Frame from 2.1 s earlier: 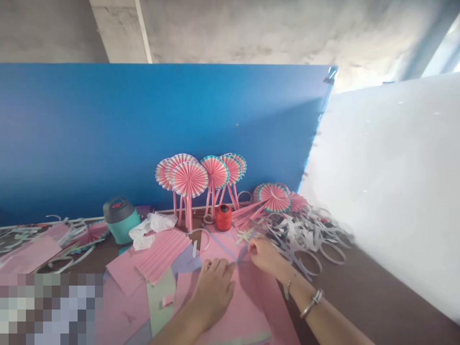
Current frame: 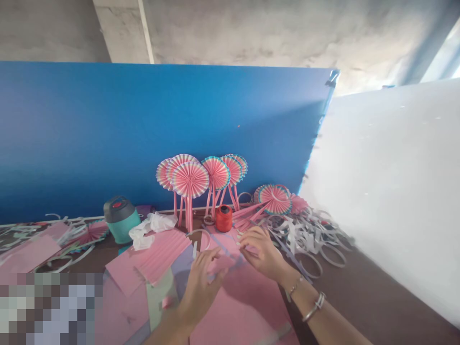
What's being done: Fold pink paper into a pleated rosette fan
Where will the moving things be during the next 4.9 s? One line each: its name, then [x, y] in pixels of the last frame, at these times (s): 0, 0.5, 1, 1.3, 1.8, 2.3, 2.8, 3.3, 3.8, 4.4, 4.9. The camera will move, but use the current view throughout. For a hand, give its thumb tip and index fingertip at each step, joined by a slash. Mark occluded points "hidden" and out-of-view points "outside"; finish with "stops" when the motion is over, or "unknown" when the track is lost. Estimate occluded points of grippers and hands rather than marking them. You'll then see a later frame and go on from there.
lavender paper strip: hidden [294, 262] [294, 262] [294, 262] [294, 262] [294, 262] [294, 262] [294, 262] [294, 262] [279, 248] [268, 239]
left hand: [223, 269]/[221, 253] [210, 257]/[212, 263] [201, 253]/[203, 256] [204, 253]/[204, 258] [201, 256]/[201, 263] [192, 263]/[194, 270] [190, 264]/[194, 270] [190, 264]/[194, 267] [193, 265]/[200, 263] [228, 294]/[236, 284] [227, 294]/[233, 285]
right hand: [242, 248]/[241, 251] [245, 246]/[245, 252] [239, 270]/[235, 241] [249, 261]/[233, 243] [234, 259]/[229, 260] [230, 264]/[223, 264] [229, 263]/[226, 264] [232, 264]/[227, 265] [239, 260]/[233, 259] [246, 235]/[241, 235] [242, 216]/[240, 218]

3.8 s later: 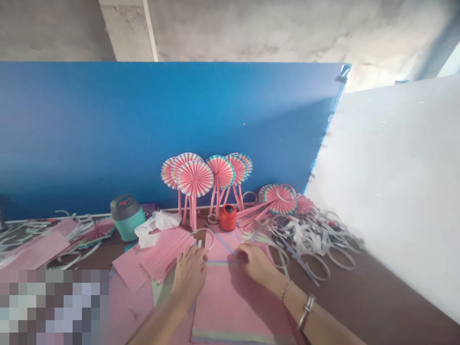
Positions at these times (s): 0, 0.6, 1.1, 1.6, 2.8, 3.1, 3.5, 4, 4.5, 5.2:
lavender paper strip: [300, 263] [286, 250] [274, 240] [277, 223] [292, 244] stops
left hand: [197, 264]/[204, 262] [233, 295]/[241, 284] [232, 295]/[238, 286] [231, 295]/[236, 289] [228, 291]/[235, 289] [228, 292]/[234, 290] [228, 292]/[233, 290] [228, 292]/[236, 289] stops
right hand: [244, 260]/[238, 259] [251, 236]/[246, 235] [246, 216]/[245, 218] [258, 193]/[255, 193] [244, 266]/[234, 254] stops

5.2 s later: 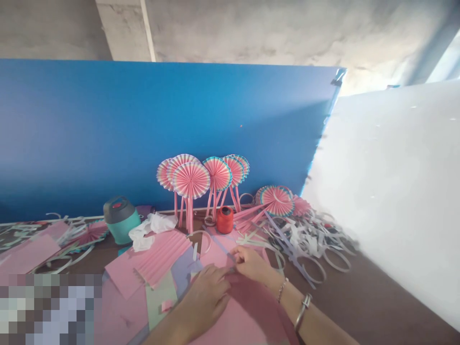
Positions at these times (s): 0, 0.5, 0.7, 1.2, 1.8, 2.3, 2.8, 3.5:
pink paper sheet with striped borders: [230, 308] [230, 308] [231, 308] [232, 308] [232, 308] [233, 308] [237, 303] [235, 297]
left hand: [225, 294]/[233, 290] [228, 292]/[231, 291] [228, 294]/[231, 292] [227, 294]/[232, 292] [227, 294]/[232, 293] [227, 294]/[231, 293] [224, 292]/[230, 280] [213, 268]/[213, 276]
right hand: [242, 269]/[230, 257] [245, 268]/[235, 254] [253, 265]/[244, 260] [262, 268]/[253, 258] [266, 263]/[259, 260] [253, 263]/[259, 253] [258, 267]/[257, 268] [251, 254]/[251, 260]

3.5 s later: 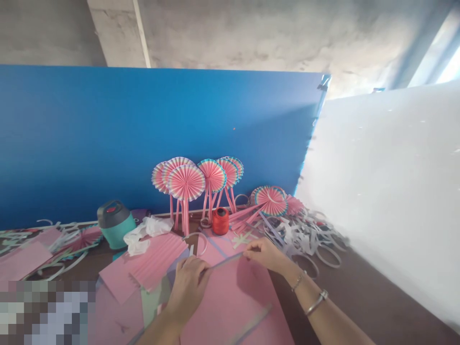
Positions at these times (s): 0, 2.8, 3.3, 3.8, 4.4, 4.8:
pink paper sheet with striped borders: [230, 297] [226, 299] [224, 283] [216, 260] [212, 248] [206, 243]
left hand: [209, 269]/[209, 277] [202, 270]/[211, 266] [198, 262]/[204, 256] [194, 254]/[194, 253] [198, 254]/[192, 241] [194, 251]/[189, 240]

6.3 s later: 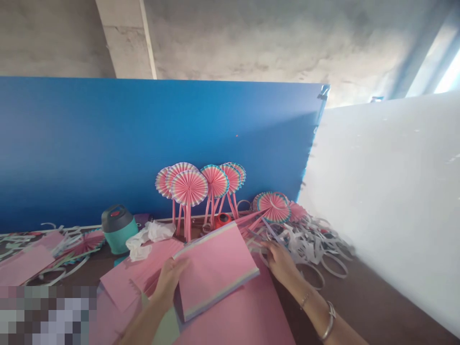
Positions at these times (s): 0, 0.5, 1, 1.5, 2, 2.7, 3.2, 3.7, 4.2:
pink paper sheet with striped borders: [216, 268] [215, 267] [216, 268] [214, 269] [216, 266] [215, 266] [221, 281] [230, 248] [229, 256]
left hand: [194, 259]/[191, 265] [190, 258]/[184, 265] [193, 259]/[187, 264] [193, 258]/[188, 267] [193, 256]/[194, 256] [193, 256]/[191, 251] [199, 261]/[197, 251] [176, 248]/[182, 237] [215, 293]/[218, 288]
right hand: [268, 252]/[259, 246] [270, 251]/[271, 257] [261, 250]/[259, 250] [247, 270]/[263, 277] [249, 262]/[259, 279] [248, 269]/[262, 277] [258, 268]/[245, 248] [259, 267]/[247, 258] [246, 287]/[237, 288]

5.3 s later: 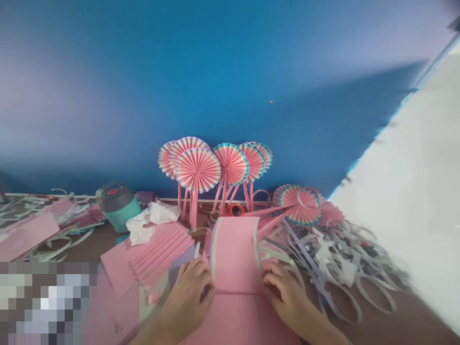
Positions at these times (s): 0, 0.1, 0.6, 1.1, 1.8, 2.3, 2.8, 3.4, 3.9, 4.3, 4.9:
left hand: [210, 285]/[209, 294] [209, 285]/[208, 293] [208, 283]/[208, 292] [208, 283]/[208, 291] [209, 286]/[214, 285] [221, 296]/[238, 293] [220, 296]/[238, 294] [220, 301]/[236, 295] [221, 312]/[235, 297] [233, 310]/[244, 294] [240, 317]/[245, 293]
right hand: [265, 285]/[269, 295] [265, 285]/[270, 293] [265, 285]/[269, 292] [265, 284]/[267, 292] [269, 288]/[259, 282] [264, 299]/[244, 293] [277, 282]/[267, 279] [261, 283]/[271, 296] [260, 286]/[271, 296] [261, 286]/[268, 291] [257, 288]/[265, 280]

